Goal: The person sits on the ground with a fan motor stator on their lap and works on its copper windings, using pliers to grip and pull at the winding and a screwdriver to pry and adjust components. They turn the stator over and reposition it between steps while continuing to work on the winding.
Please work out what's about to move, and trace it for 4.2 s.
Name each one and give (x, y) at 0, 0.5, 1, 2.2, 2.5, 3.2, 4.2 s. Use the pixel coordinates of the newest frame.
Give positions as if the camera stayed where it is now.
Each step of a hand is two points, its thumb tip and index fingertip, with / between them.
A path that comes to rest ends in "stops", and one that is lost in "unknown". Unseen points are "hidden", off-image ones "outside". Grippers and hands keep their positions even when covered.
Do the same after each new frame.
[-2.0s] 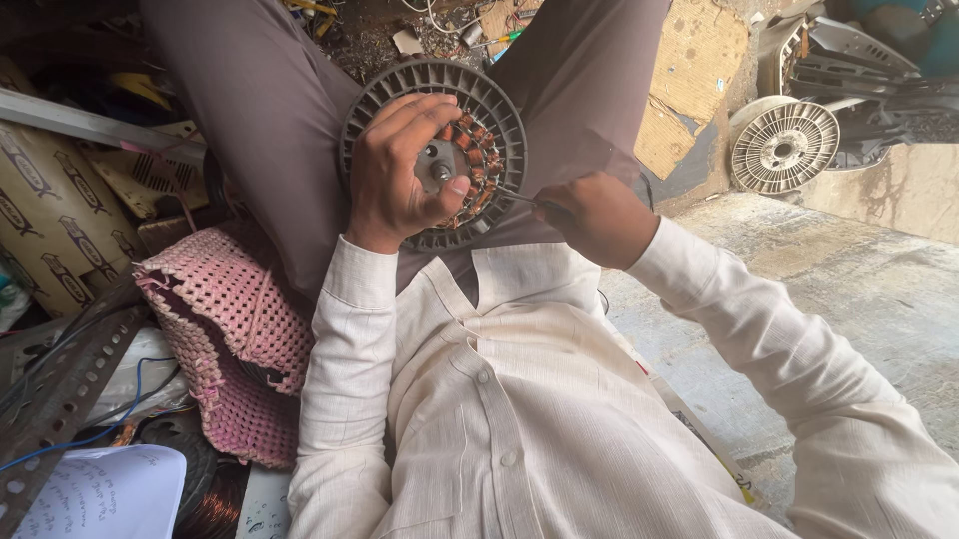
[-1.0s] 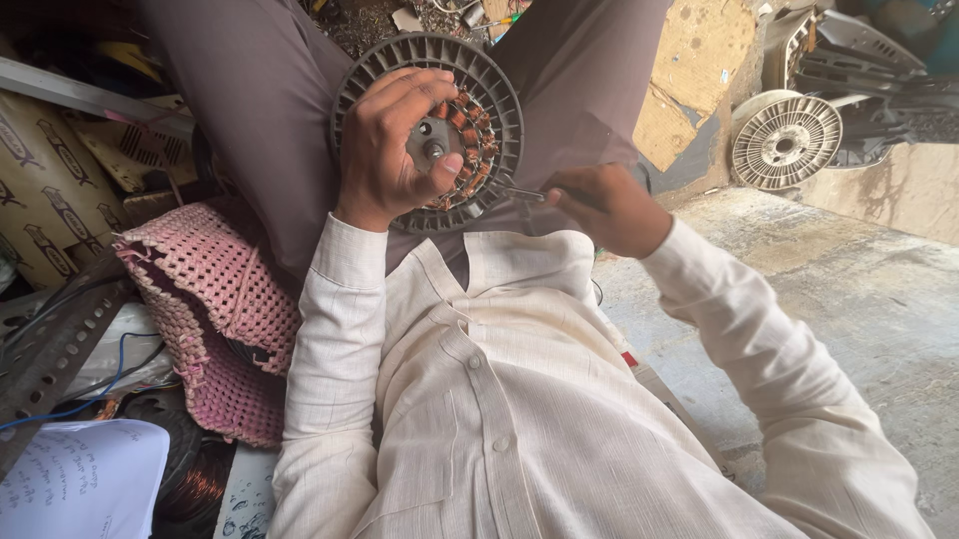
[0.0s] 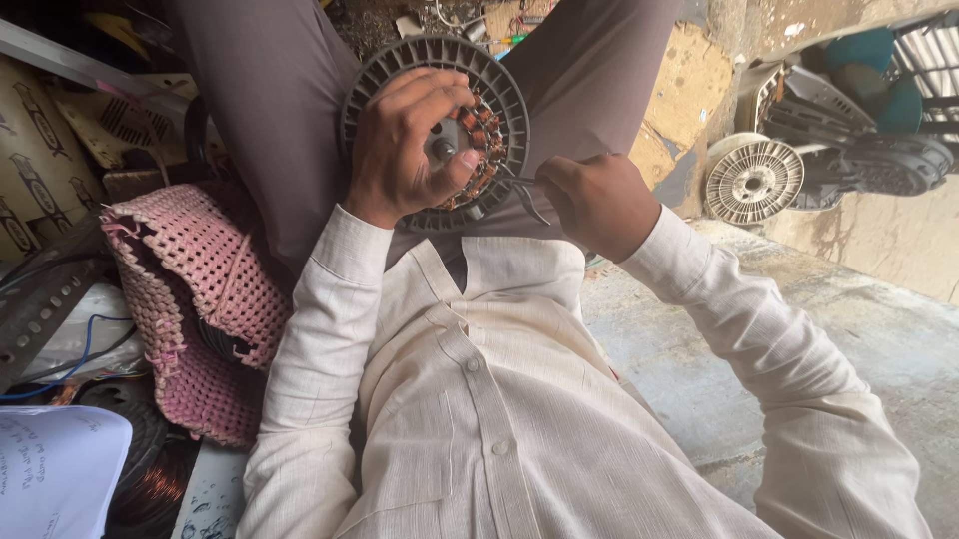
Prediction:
metal pliers with blue grip: (520, 183) (522, 178) (524, 179) (530, 168) (528, 167) (529, 159) (526, 167)
left hand: (479, 151)/(465, 103) (479, 153)/(458, 103) (479, 157)/(459, 106) (477, 133)/(456, 98) (477, 140)/(457, 101) (472, 128)/(453, 92) (469, 145)/(454, 99)
right hand: (546, 186)/(544, 185) (548, 175)/(544, 178) (550, 178)/(551, 188) (557, 162)/(557, 178) (557, 161)/(553, 166) (552, 160)/(546, 163) (548, 173)/(556, 171)

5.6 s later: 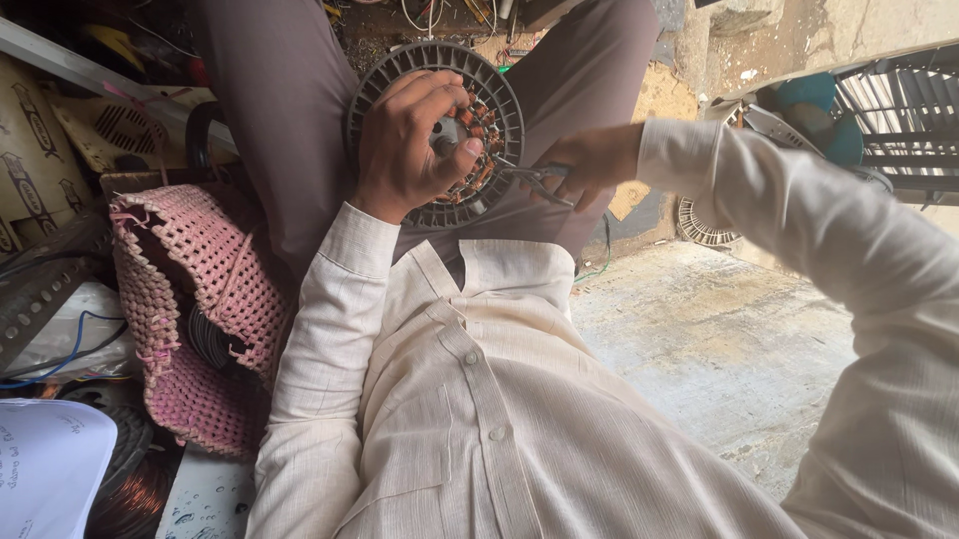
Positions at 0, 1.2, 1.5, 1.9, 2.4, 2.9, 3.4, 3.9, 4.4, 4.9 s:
metal pliers with blue grip: (529, 175) (523, 178) (524, 180) (513, 192) (518, 194) (510, 187) (519, 189) (520, 189) (520, 195) (516, 208)
left hand: (482, 141)/(461, 105) (482, 143)/(460, 106) (481, 144)/(461, 101) (481, 144)/(453, 91) (482, 160)/(461, 102) (482, 158)/(461, 102) (483, 157)/(463, 105) (485, 163)/(463, 105) (485, 165)/(463, 110) (493, 175)/(461, 98)
right hand: (563, 195)/(520, 189) (550, 217)/(526, 211) (536, 226)/(539, 218) (512, 210)/(529, 202) (524, 211)/(532, 202) (521, 199)/(518, 192) (541, 226)/(498, 206) (558, 227)/(519, 219) (528, 237)/(532, 225) (492, 233)/(506, 209)

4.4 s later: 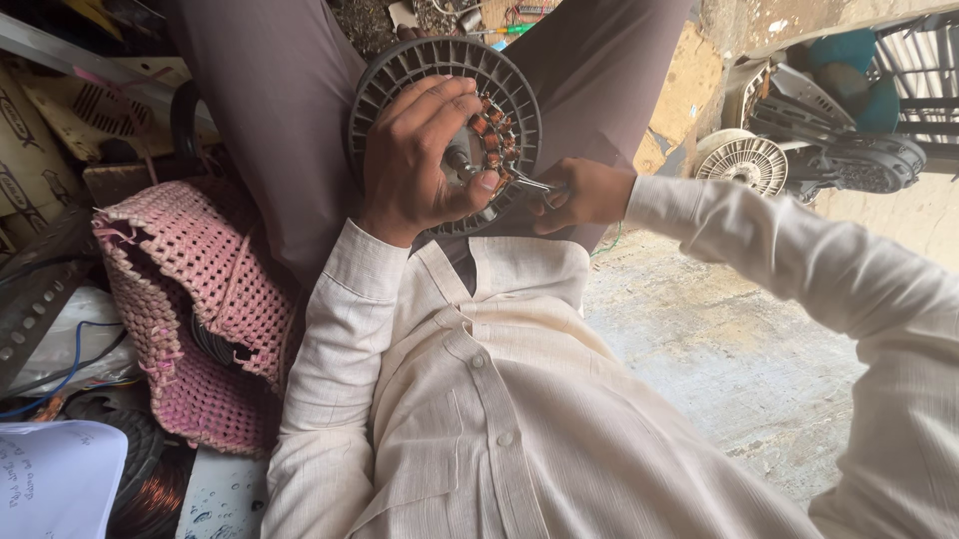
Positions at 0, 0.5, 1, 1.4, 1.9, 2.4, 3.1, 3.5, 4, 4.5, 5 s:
fan motor stator with copper windings: (454, 153) (459, 154) (459, 153) (462, 149) (470, 146) (469, 145) (462, 149) (467, 145) (472, 151) (476, 138) (469, 145)
metal pliers with blue grip: (533, 184) (529, 200) (530, 197) (523, 205) (528, 209) (523, 187) (526, 200) (520, 213) (529, 201) (518, 210) (535, 203)
dark grey ribbed plastic spool: (445, 133) (448, 127) (451, 132) (452, 121) (460, 120) (462, 117) (455, 119) (465, 113) (469, 117) (474, 104) (464, 118)
left hand: (500, 172)/(475, 103) (509, 183)/(472, 91) (497, 168)/(470, 95) (502, 181)/(467, 99) (497, 179)/(474, 92) (496, 170)/(471, 90) (497, 174)/(469, 91) (462, 173)/(456, 94) (486, 179)/(460, 111) (473, 189)/(450, 119) (492, 171)/(450, 99)
right hand: (541, 231)/(545, 215) (503, 228)/(518, 200) (524, 242)/(526, 216) (503, 234)/(518, 211) (519, 216)/(551, 196) (541, 205)/(547, 198) (507, 214)/(542, 197) (531, 229)/(550, 232) (541, 216)/(547, 202) (544, 210)/(542, 216) (562, 210)/(558, 204)

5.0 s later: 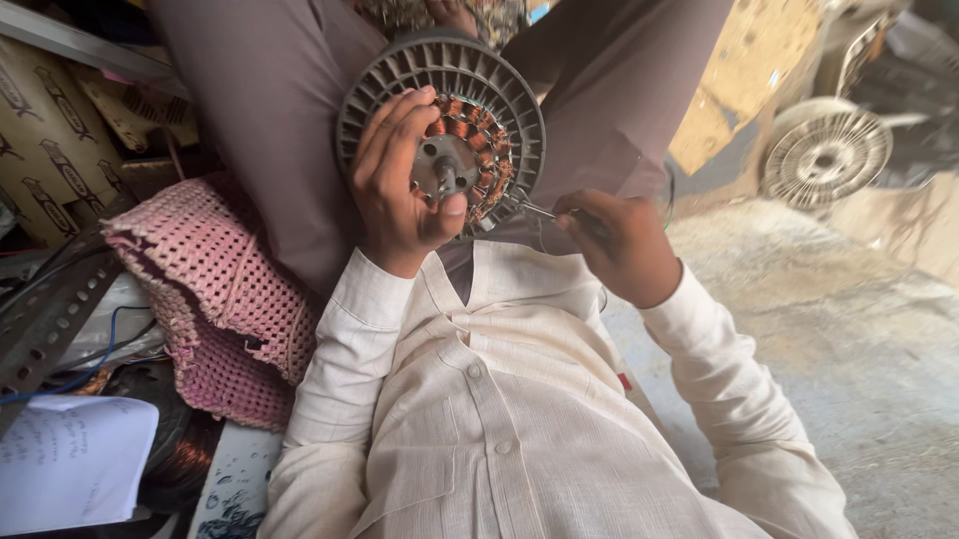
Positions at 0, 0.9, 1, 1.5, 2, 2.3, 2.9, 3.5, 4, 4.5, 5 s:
fan motor stator with copper windings: (447, 162) (451, 155) (450, 155) (451, 152) (452, 137) (450, 153) (447, 158) stops
metal pliers with blue grip: (536, 211) (544, 195) (545, 193) (549, 195) (544, 175) (544, 187) (544, 183) (542, 193) (534, 204) stops
left hand: (462, 195)/(433, 107) (475, 181)/(464, 84) (472, 184)/(463, 88) (471, 179)/(465, 87) (467, 149)/(465, 66) (468, 179)/(460, 89) (472, 194)/(463, 105) (477, 204)/(461, 106) (468, 204)/(453, 139) (469, 195)/(450, 92) (465, 199)/(449, 92)
right hand: (565, 221)/(562, 214) (554, 227)/(541, 190) (560, 236)/(529, 187) (579, 234)/(535, 178) (576, 216)/(533, 200) (569, 219)/(530, 211) (569, 235)/(552, 213) (549, 253)/(551, 229) (512, 237)/(540, 222) (537, 225)/(550, 218) (552, 211)/(561, 224)

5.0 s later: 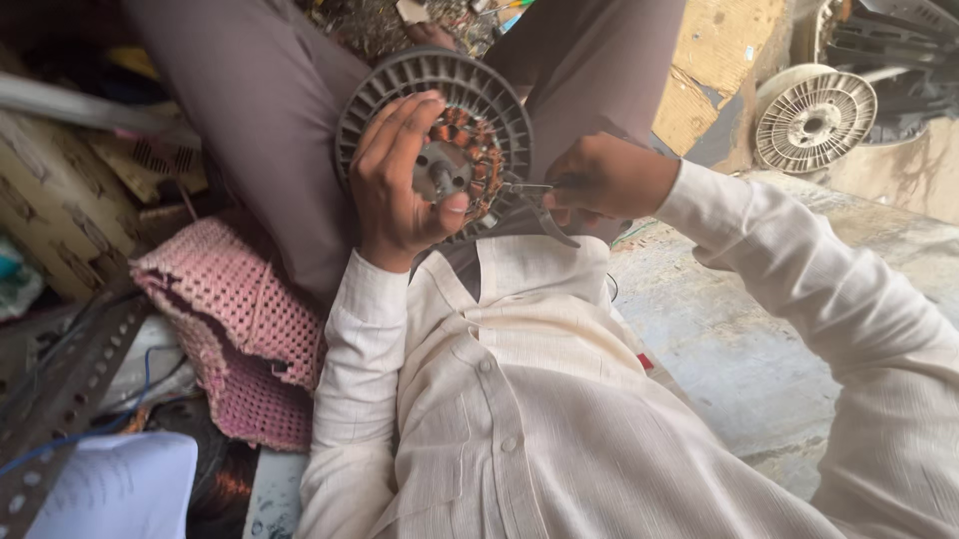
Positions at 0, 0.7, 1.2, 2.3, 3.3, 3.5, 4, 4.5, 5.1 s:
fan motor stator with copper windings: (442, 166) (432, 176) (423, 180) (413, 173) stops
metal pliers with blue grip: (530, 192) (530, 188) (523, 191) (547, 196) (539, 165) (536, 168) (541, 161) (540, 145) (535, 177)
dark grey ribbed plastic spool: (435, 142) (428, 148) (423, 153) stops
left hand: (464, 193)/(436, 99) (470, 188)/(437, 100) (467, 192)/(434, 106) (471, 180)/(433, 102) (481, 227)/(452, 223) (497, 254)/(485, 261) (546, 271)/(523, 260) (547, 257)/(530, 245) (485, 250)/(465, 259)
right hand: (549, 200)/(559, 212) (548, 202)/(543, 201) (530, 200)/(537, 189) (562, 227)/(502, 165) (562, 169)/(551, 162) (560, 170)/(550, 164) (557, 164)/(553, 157) (544, 161)/(538, 154) (545, 196)/(553, 186)

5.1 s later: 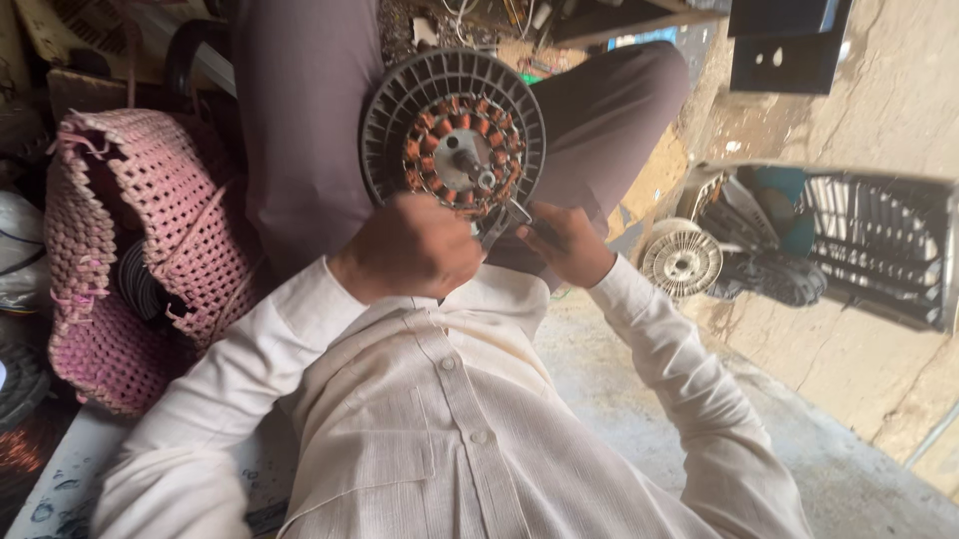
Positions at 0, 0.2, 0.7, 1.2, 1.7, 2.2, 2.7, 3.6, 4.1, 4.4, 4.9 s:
fan motor stator with copper windings: (463, 154) (463, 154) (463, 154) (463, 154) (469, 155) (458, 152) (448, 149) (474, 148) (503, 143) stops
metal pliers with blue grip: (517, 213) (520, 212) (523, 214) (526, 215) (529, 220) (541, 225) (544, 224) (517, 226) (501, 229) stops
dark grey ribbed plastic spool: (453, 141) (453, 141) (453, 141) (453, 141) (457, 142) (450, 138) (441, 137) (459, 130) (485, 122) stops
left hand: (477, 254)/(455, 256) (501, 256)/(498, 256) (534, 237)/(570, 226) (541, 267)/(567, 253) (507, 222)/(502, 98) (517, 210)/(492, 128) (515, 183)/(498, 107) (504, 183)/(488, 107) (501, 177)/(480, 117) stops
right hand: (520, 231)/(529, 226) (523, 233)/(522, 220) (527, 240)/(504, 208) (542, 239)/(511, 222) (542, 263)/(504, 236) (547, 262)/(520, 241) (540, 265)/(525, 254) (519, 238)/(537, 229) (512, 243)/(511, 244) (499, 246)/(480, 243) (504, 246)/(497, 249)

